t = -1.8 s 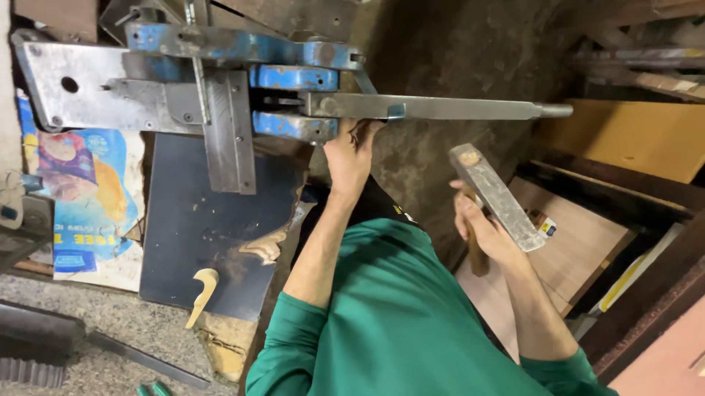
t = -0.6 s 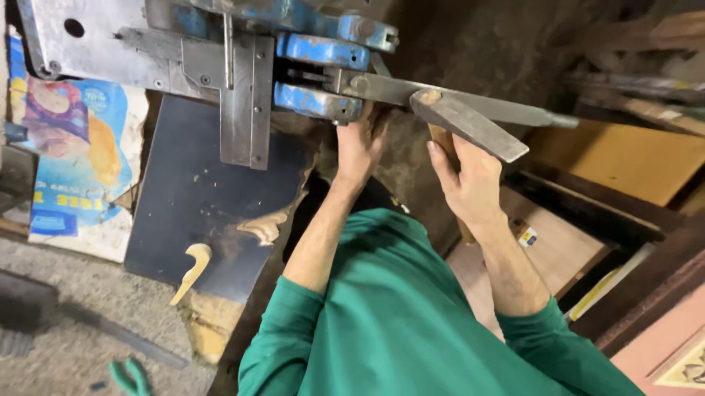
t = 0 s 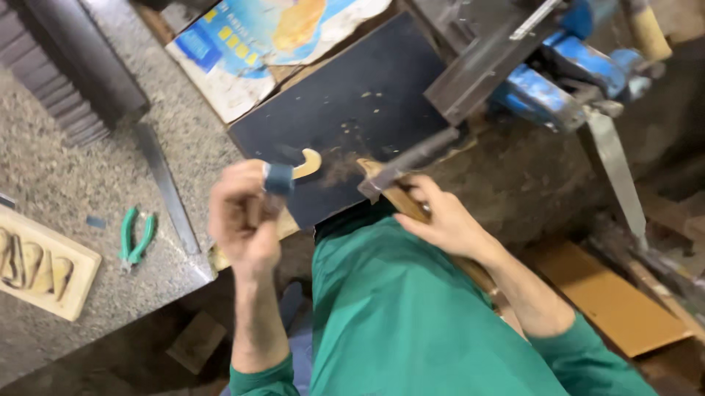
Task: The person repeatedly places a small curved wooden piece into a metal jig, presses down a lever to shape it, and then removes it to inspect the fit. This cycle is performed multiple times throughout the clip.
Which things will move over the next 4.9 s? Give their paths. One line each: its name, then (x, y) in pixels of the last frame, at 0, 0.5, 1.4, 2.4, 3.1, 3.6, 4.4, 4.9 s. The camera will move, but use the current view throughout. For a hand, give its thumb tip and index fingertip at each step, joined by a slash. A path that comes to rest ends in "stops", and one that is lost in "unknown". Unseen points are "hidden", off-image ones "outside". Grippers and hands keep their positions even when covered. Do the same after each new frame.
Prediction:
wooden-handled hammer: (410, 205) (411, 135) (401, 133) stops
dark blue steel strip: (278, 179) (278, 152) (243, 158) (258, 170) (367, 135) (479, 134) outside outside
long steel lever: (619, 176) (619, 176) (619, 176) (619, 176) (619, 176) (619, 176) (589, 206) (599, 196)
left hand: (277, 197)/(267, 180) (265, 167)/(273, 148) (288, 167)/(276, 140) (255, 174)/(266, 160) (358, 165)/(357, 136) (431, 136)/(462, 109) outside outside
right hand: (402, 216)/(406, 175) (355, 171)/(355, 142) (304, 163)/(292, 146) (304, 168)/(294, 150) (364, 184)/(365, 161) (529, 137)/(519, 110) (617, 256)/(638, 261) (638, 251)/(654, 246)

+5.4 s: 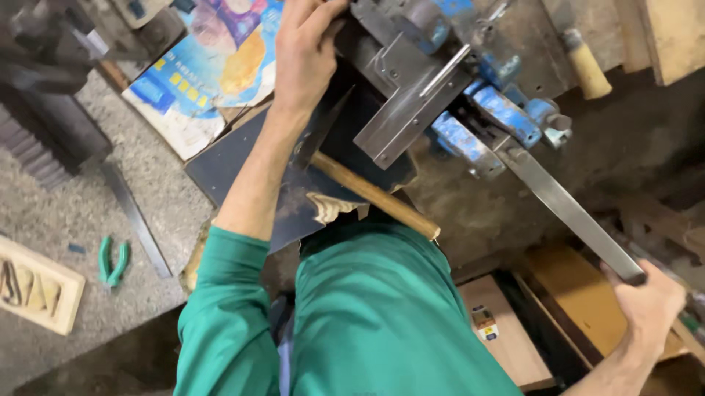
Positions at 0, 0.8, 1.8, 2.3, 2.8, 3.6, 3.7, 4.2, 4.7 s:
dark blue steel strip: (332, 8) outside (178, 234) (209, 219) (210, 220) (212, 221) (209, 217) (242, 170) outside
curved pale wooden piece: (255, 203) (255, 203) (255, 203) (259, 210) (252, 213) (246, 214) (240, 217) (231, 218) (231, 218)
long steel lever: (569, 211) (570, 200) (547, 215) (547, 215) (547, 215) (547, 215) (547, 215) (547, 215) (606, 221)
left hand: (337, 20)/(342, 1) (328, 23)/outside (186, 250)/(181, 239) (216, 227)/(222, 214) (220, 235)/(210, 215) (213, 227)/(220, 217) (207, 229)/(212, 218) (229, 193)/(229, 173) (320, 34)/(320, 13)
right hand: (603, 264)/(620, 263) (576, 250)/(606, 239) (221, 243)/(203, 228) (255, 218)/(227, 192) (251, 219)/(242, 206) (249, 222)/(238, 208) (251, 229)/(233, 206) (533, 250)/(579, 237) (661, 303)/(680, 297)

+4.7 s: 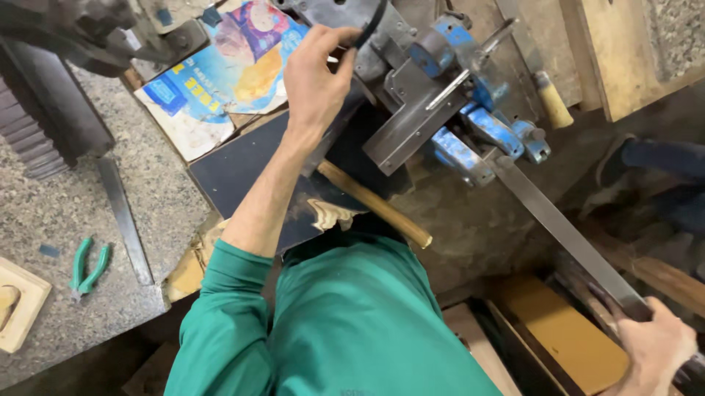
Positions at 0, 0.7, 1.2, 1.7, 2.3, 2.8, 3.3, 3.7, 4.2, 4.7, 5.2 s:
dark blue steel strip: (372, 22) (374, 27) (376, 20) (367, 11) (191, 217) (206, 214) (210, 213) (211, 212) (202, 152) (305, 58) (351, 14)
curved pale wooden piece: (233, 219) (233, 219) (233, 219) (233, 219) (233, 219) (244, 214) (262, 209) (265, 208) (263, 216) stops
long steel lever: (569, 236) (541, 226) (549, 219) (541, 230) (532, 223) (532, 223) (532, 223) (532, 223) (532, 223) (532, 223) (545, 237)
left hand: (350, 48)/(354, 31) (360, 47)/(368, 32) (355, 49)/(365, 32) (345, 52)/(342, 28) (182, 210)/(185, 202) (214, 227)/(209, 207) (226, 222)/(223, 209) (216, 217)/(221, 208) (209, 220)/(188, 196) (297, 127)/(292, 115) (337, 39)/(336, 27)
right hand: (619, 309)/(634, 303) (567, 277)/(581, 280) (564, 273)/(581, 275) (545, 278)/(567, 271) (265, 232)/(255, 199) (251, 213)/(243, 199) (253, 213)/(245, 200) (251, 215)/(242, 201) (250, 217)/(250, 213) (500, 233)/(528, 223) (584, 293)/(596, 294)

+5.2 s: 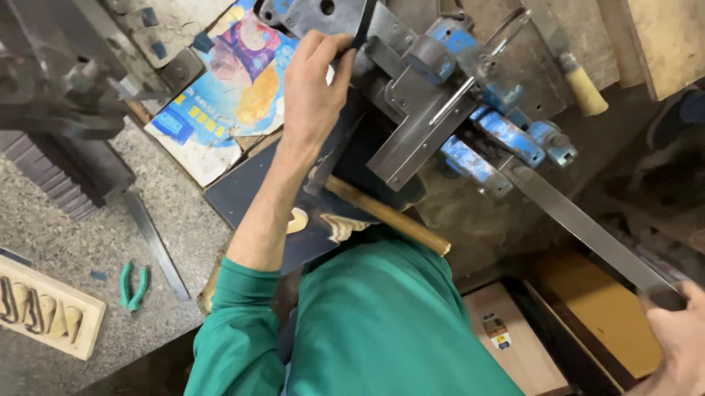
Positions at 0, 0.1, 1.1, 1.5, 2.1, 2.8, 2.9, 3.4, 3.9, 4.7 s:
dark blue steel strip: (365, 22) (367, 23) (363, 30) (374, 20) (181, 220) (234, 242) (234, 240) (233, 240) (234, 242) (216, 250)
long steel lever: (589, 233) (588, 233) (575, 215) (564, 218) (538, 239) stops
left hand: (351, 51)/(350, 38) (353, 49)/(352, 36) (362, 47)/(363, 31) (363, 57)/(357, 39) (249, 284)/(234, 274) (231, 247)/(232, 239) (233, 247)/(236, 238) (244, 252)/(237, 243) (247, 255)/(238, 241) (227, 249)/(223, 244)
right hand: (634, 295)/(648, 295) (641, 297)/(653, 299) (610, 260)/(627, 254) (569, 262)/(588, 255) (240, 272)/(238, 262) (274, 246)/(247, 220) (274, 242)/(252, 223) (275, 237)/(265, 226) (273, 239)/(264, 229) (278, 247)/(265, 231)

